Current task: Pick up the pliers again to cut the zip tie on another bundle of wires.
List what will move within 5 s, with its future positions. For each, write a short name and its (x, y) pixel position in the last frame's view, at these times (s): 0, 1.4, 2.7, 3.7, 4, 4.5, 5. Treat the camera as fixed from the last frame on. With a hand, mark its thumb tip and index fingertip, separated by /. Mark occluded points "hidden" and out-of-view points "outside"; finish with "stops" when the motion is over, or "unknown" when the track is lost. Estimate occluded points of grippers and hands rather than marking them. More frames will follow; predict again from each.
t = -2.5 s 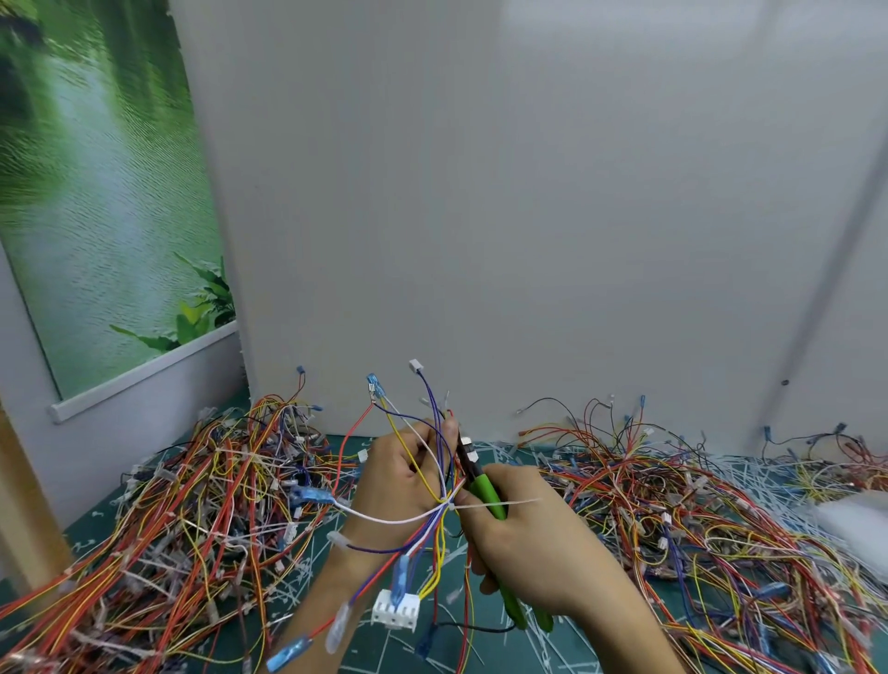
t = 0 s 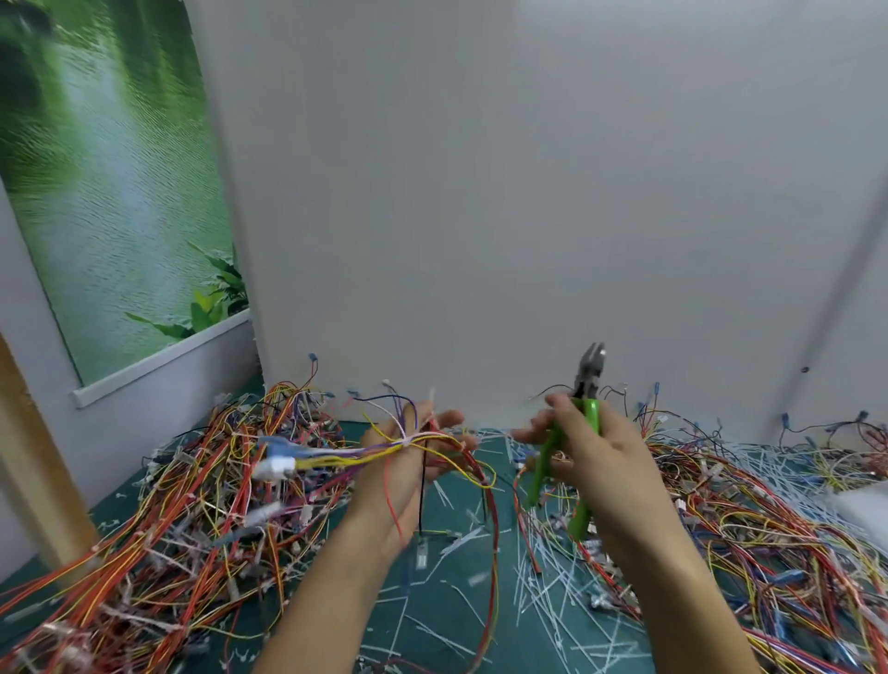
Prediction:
green-handled cutting pliers: (580, 420) (548, 420) (549, 431) (535, 460) (533, 464) (533, 473) (529, 487)
multicolored wire bundle with connectors: (451, 447) (506, 468) (496, 464) (496, 471) (493, 476) (495, 481) (490, 488)
left hand: (431, 412)/(445, 416) (492, 436)/(501, 447) (471, 406)/(478, 405) (478, 417)/(484, 414) (481, 422)/(488, 420) (481, 431)/(487, 439) (480, 450)/(481, 457)
right hand: (555, 398)/(538, 408) (502, 418)/(512, 411) (513, 428)/(515, 437) (501, 461)/(480, 457) (501, 468)/(504, 489) (504, 476)/(523, 504) (511, 494)/(513, 516)

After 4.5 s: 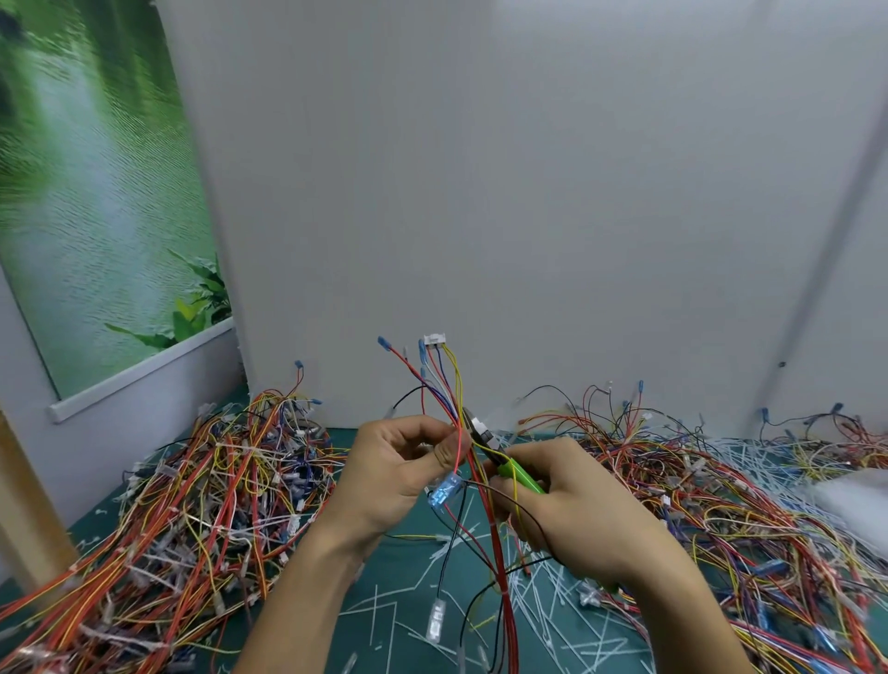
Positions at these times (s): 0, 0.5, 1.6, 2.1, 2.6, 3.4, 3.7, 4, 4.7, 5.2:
green-handled cutting pliers: (519, 474) (516, 488) (510, 512) (510, 486) (506, 489) (505, 488) (505, 485) (502, 485) (503, 488) (499, 480)
multicolored wire bundle with connectors: (481, 484) (477, 490) (455, 485) (467, 487) (464, 490) (465, 490) (464, 490) (464, 491) (463, 486) (463, 481)
left hand: (467, 434)/(473, 442) (466, 453)/(467, 459) (460, 421)/(468, 438) (464, 425)/(464, 453) (461, 426)/(457, 454) (463, 425)/(462, 454) (459, 425)/(458, 456) (462, 423)/(461, 453) (459, 428)/(456, 447) (456, 419)/(455, 442)
right hand: (491, 478)/(509, 505) (498, 495)/(500, 518) (457, 490)/(466, 508) (470, 472)/(496, 513) (461, 469)/(481, 509) (464, 462)/(490, 503) (452, 456)/(488, 503) (456, 461)/(477, 500) (459, 466)/(486, 506) (458, 460)/(480, 501)

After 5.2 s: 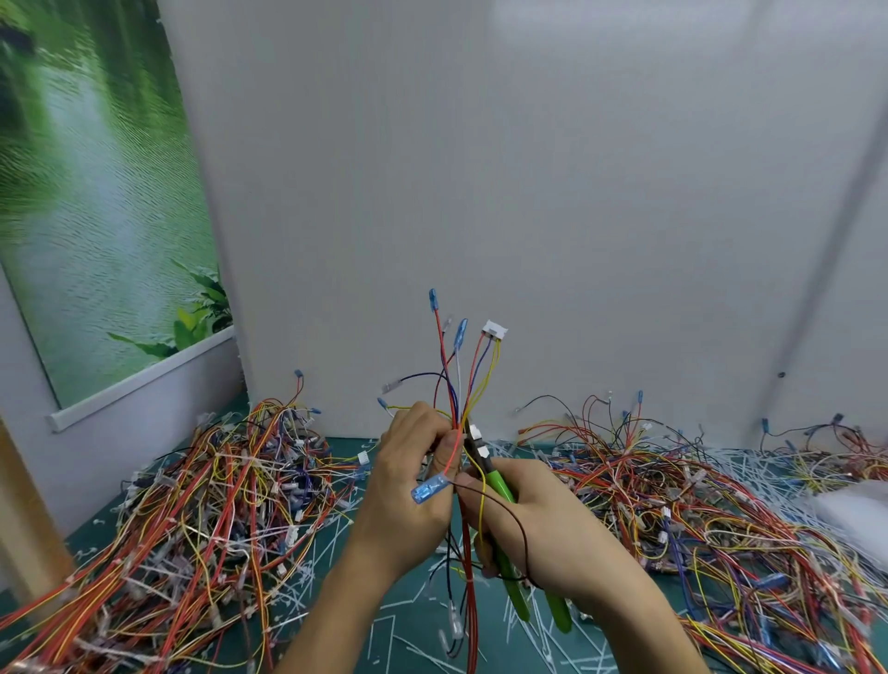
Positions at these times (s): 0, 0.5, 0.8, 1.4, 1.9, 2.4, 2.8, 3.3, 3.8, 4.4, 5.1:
green-handled cutting pliers: (498, 492) (501, 490) (501, 493) (503, 491) (504, 490) (500, 492) (495, 498) (482, 547) (469, 560) stops
multicolored wire bundle with connectors: (462, 493) (465, 495) (465, 495) (465, 497) (470, 492) (468, 494) (468, 504) (455, 538) (445, 545) (446, 547) (446, 539)
left hand: (455, 431)/(454, 453) (460, 426)/(463, 459) (457, 433)/(461, 460) (461, 433)/(462, 458) (466, 435)/(465, 469) (466, 440)/(463, 472) (463, 450)/(464, 479) (444, 495)/(460, 515) (435, 505)/(451, 519) stops
right hand: (457, 472)/(479, 513) (460, 463)/(491, 511) (461, 470)/(486, 519) (456, 459)/(486, 513) (454, 460)/(489, 515) (455, 468)/(483, 508) (453, 473)/(488, 512) (466, 554)/(470, 552) (450, 555)/(456, 547) stops

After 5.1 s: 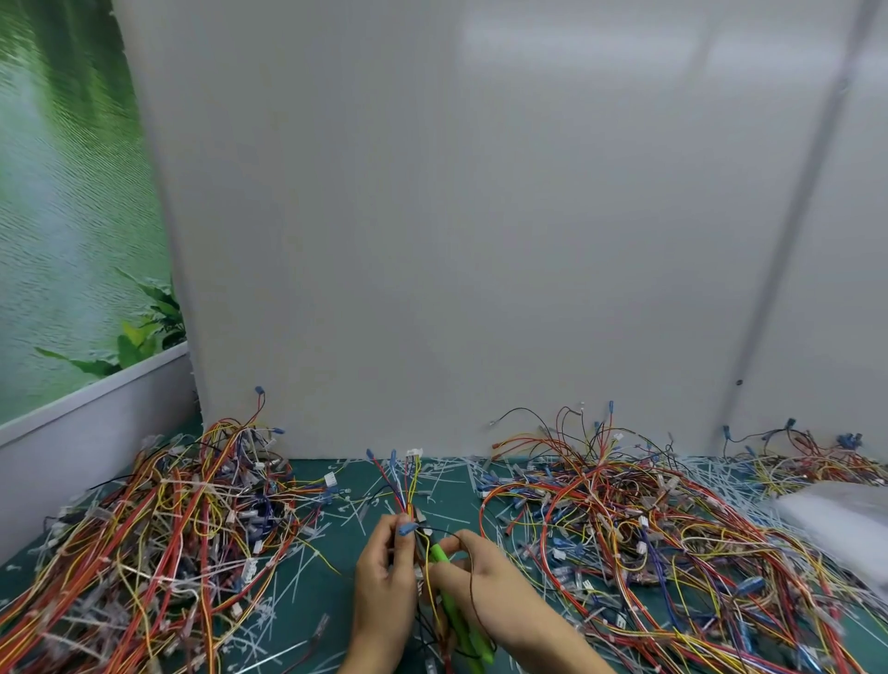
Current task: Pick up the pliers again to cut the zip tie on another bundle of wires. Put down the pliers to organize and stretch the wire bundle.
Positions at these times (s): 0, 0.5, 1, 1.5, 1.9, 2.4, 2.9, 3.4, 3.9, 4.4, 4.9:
green-handled cutting pliers: (447, 581) (452, 572) (456, 567) (478, 547) (513, 512) (507, 504) (557, 517) (499, 615) (500, 628) stops
multicolored wire bundle with connectors: (422, 563) (429, 560) (429, 554) (427, 544) (433, 529) (427, 524) (402, 532) (400, 533) (426, 527) (443, 497) (464, 456)
left hand: (406, 523)/(423, 540) (416, 520)/(430, 534) (418, 517)/(432, 536) (414, 504)/(434, 527) (417, 485)/(438, 507) (418, 471)/(434, 486) (363, 447)/(386, 464) (331, 440)/(353, 448) (411, 457)/(437, 445) (404, 447)/(436, 440) (407, 434)/(420, 430)
right hand: (428, 576)/(432, 568) (433, 562)/(440, 558) (436, 553)/(438, 554) (463, 519)/(464, 525) (505, 478)/(499, 482) (492, 481)/(491, 478) (541, 464)/(554, 472) (486, 576)/(504, 567) (478, 476)/(437, 511) (447, 497)/(432, 499) (483, 473)/(478, 452)

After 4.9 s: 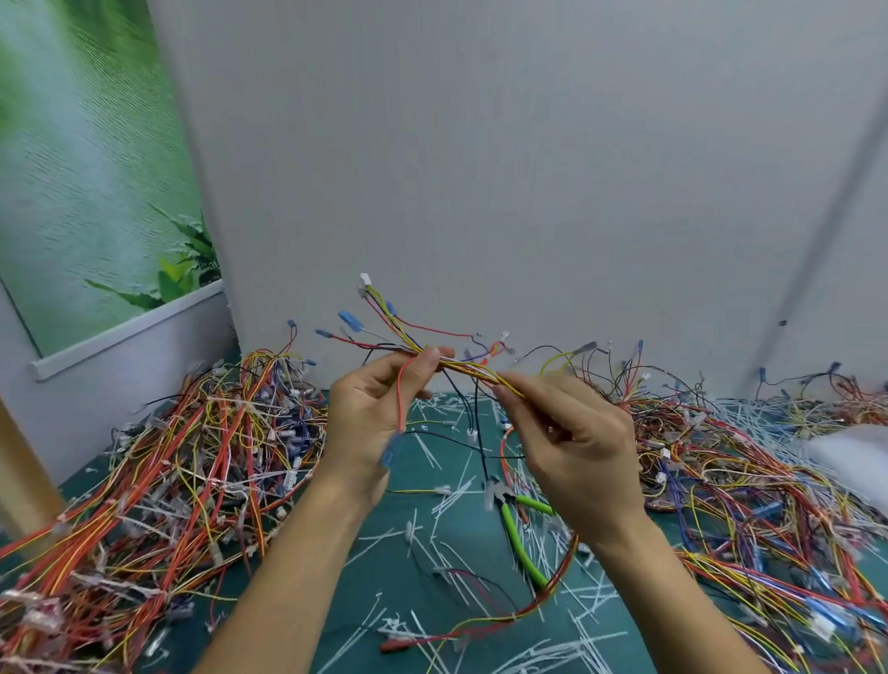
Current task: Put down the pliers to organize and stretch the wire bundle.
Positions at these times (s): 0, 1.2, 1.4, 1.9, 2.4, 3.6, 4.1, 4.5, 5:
multicolored wire bundle with connectors: (488, 378) (487, 390) (490, 390) (486, 394) (487, 396) (485, 387) (489, 378) (495, 377) (491, 383)
left hand: (434, 354)/(446, 353) (434, 369)/(440, 356) (434, 377)/(442, 363) (431, 381)/(440, 367) (452, 391)/(459, 380) (439, 367)/(447, 371) (422, 359)/(439, 358) (416, 369)/(436, 360) (418, 364)/(433, 355)
right hand: (508, 394)/(503, 375) (496, 406)/(502, 406) (504, 405)/(509, 403) (495, 407)/(503, 416) (484, 406)/(477, 401) (496, 405)/(495, 403) (508, 394)/(506, 390) (515, 393)/(517, 382) (505, 398)/(507, 390)

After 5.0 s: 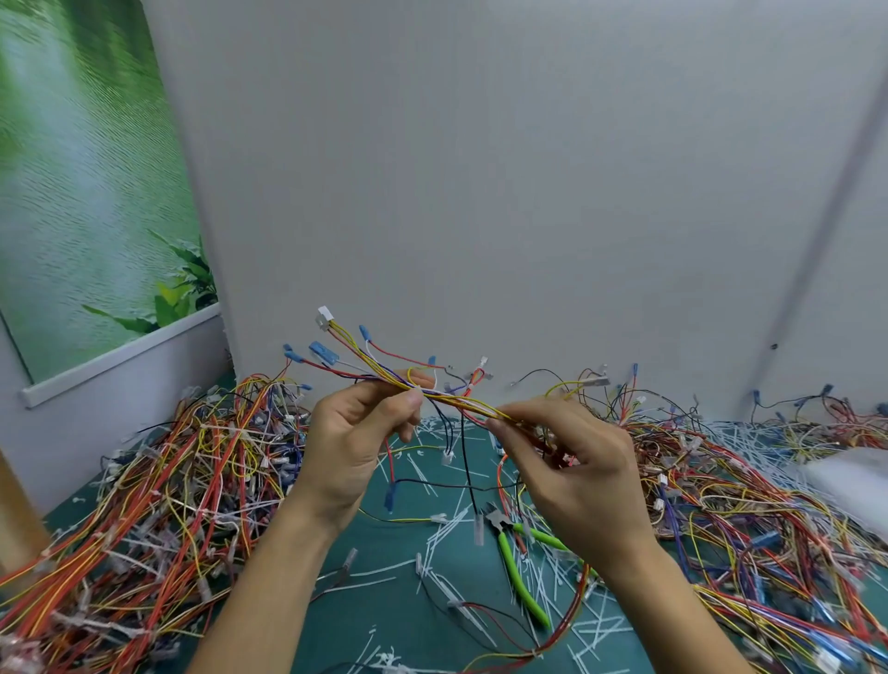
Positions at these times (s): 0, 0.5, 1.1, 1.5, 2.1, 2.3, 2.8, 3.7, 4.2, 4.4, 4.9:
multicolored wire bundle with connectors: (486, 411) (478, 427) (469, 432) (474, 422) (472, 385) (460, 372) (472, 330) (452, 337) (442, 350) (445, 356) (447, 379)
left hand: (413, 393)/(428, 384) (439, 403)/(445, 393) (448, 418)/(445, 394) (420, 389)/(437, 394) (347, 347)/(378, 338) (324, 342)/(346, 338) (339, 350)/(363, 353) (391, 371)/(380, 352) (315, 347)/(344, 342) (317, 348)/(340, 335) (314, 354)/(324, 367)
right hand: (500, 427)/(502, 419) (487, 439)/(489, 438) (480, 445)/(480, 444) (487, 438)/(487, 431) (483, 450)/(504, 376) (494, 448)/(508, 416) (544, 391)/(527, 444) (544, 385)/(506, 458) (572, 397)/(559, 372) (619, 382)/(606, 351) (630, 378)/(596, 398)

